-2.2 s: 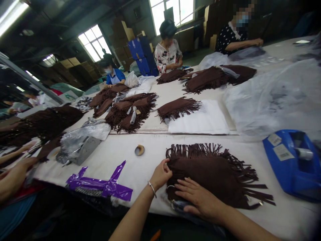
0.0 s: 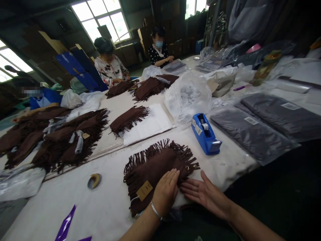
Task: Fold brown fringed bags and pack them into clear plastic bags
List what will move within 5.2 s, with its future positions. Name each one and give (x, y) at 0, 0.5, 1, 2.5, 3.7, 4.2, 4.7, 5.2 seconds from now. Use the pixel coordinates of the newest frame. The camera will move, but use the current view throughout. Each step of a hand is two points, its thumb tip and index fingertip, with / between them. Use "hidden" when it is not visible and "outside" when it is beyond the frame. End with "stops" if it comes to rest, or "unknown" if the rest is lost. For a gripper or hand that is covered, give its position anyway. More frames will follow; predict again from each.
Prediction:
brown fringed bag with tag: (157, 173) (155, 174) (148, 179) (136, 178) (137, 154) stops
left hand: (173, 184)/(180, 173) (178, 194)/(184, 183) (108, 191)/(114, 188) (136, 207)/(143, 191) (140, 133)/(141, 135) (144, 137)/(142, 134) (144, 133)/(142, 135) (143, 131)/(141, 133)
right hand: (199, 171)/(183, 178) (191, 148)/(177, 150) (181, 165)/(173, 159) (166, 157)/(159, 164) (145, 157)/(141, 157) (146, 128)/(148, 132) (149, 127)/(152, 131) (145, 128)/(147, 131)

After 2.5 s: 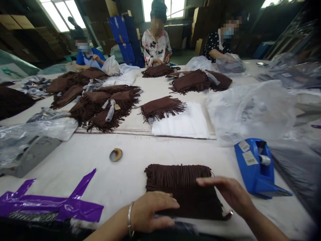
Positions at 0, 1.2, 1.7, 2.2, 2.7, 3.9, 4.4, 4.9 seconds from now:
brown fringed bag with tag: (183, 191) (189, 162) stops
clear plastic bag: hidden (183, 122) (181, 122) (181, 120) (182, 119) (194, 117) (190, 138) (186, 143)
left hand: (172, 222)/(182, 206) (173, 128)/(173, 130) (177, 133)/(176, 130) (178, 130)/(175, 131) (179, 127)/(176, 128) (192, 122)/(191, 120) (158, 145)/(159, 143) (162, 156)/(163, 155)
right hand: (219, 180)/(202, 181) (182, 161)/(175, 158) (184, 126)/(182, 130) (187, 126)/(187, 131) (184, 125)/(182, 129) (198, 124)/(194, 121) (225, 159)/(228, 148) (211, 169)/(205, 166)

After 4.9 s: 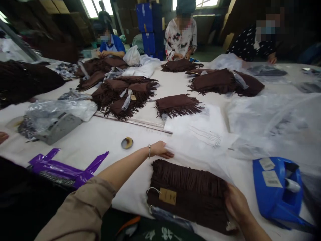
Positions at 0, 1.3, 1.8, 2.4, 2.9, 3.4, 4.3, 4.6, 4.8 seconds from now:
brown fringed bag with tag: (190, 197) (190, 197) (191, 221) (189, 209) (188, 177) (191, 180) (191, 180) (189, 179) (195, 184)
clear plastic bag: (200, 146) (189, 192) (189, 211) (191, 201) (190, 177) (193, 180) (192, 181) (190, 180) (195, 188)
left hand: (172, 154)/(173, 153) (143, 202)/(148, 202) outside/(147, 240) (148, 225)/(150, 221) (164, 205)/(166, 210) (231, 223)/(223, 213) (226, 213)/(221, 211) (228, 214)/(223, 208) (218, 234)/(221, 224)

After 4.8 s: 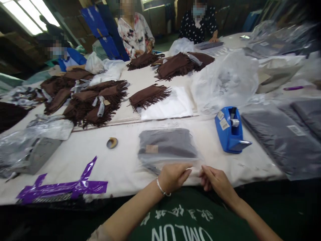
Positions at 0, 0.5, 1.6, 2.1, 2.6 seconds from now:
brown fringed bag with tag: (167, 149) (162, 149) (160, 143) stops
clear plastic bag: (168, 151) (165, 149) (162, 153) stops
left hand: (186, 172)/(188, 165) (136, 165)/(139, 158) (137, 186)/(138, 177) (185, 165)/(186, 167) (185, 164)/(186, 163)
right hand: (202, 167)/(197, 175) (150, 179)/(142, 168) (194, 181)/(189, 172) (196, 167)/(192, 156) (198, 170)/(194, 159)

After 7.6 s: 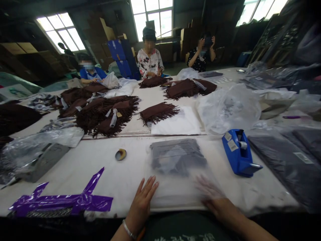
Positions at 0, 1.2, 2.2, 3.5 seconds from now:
brown fringed bag with tag: (178, 157) (179, 172) stops
left hand: (144, 198)/(159, 185) (144, 185)/(147, 182) (173, 169)/(171, 170) (170, 169)/(168, 170)

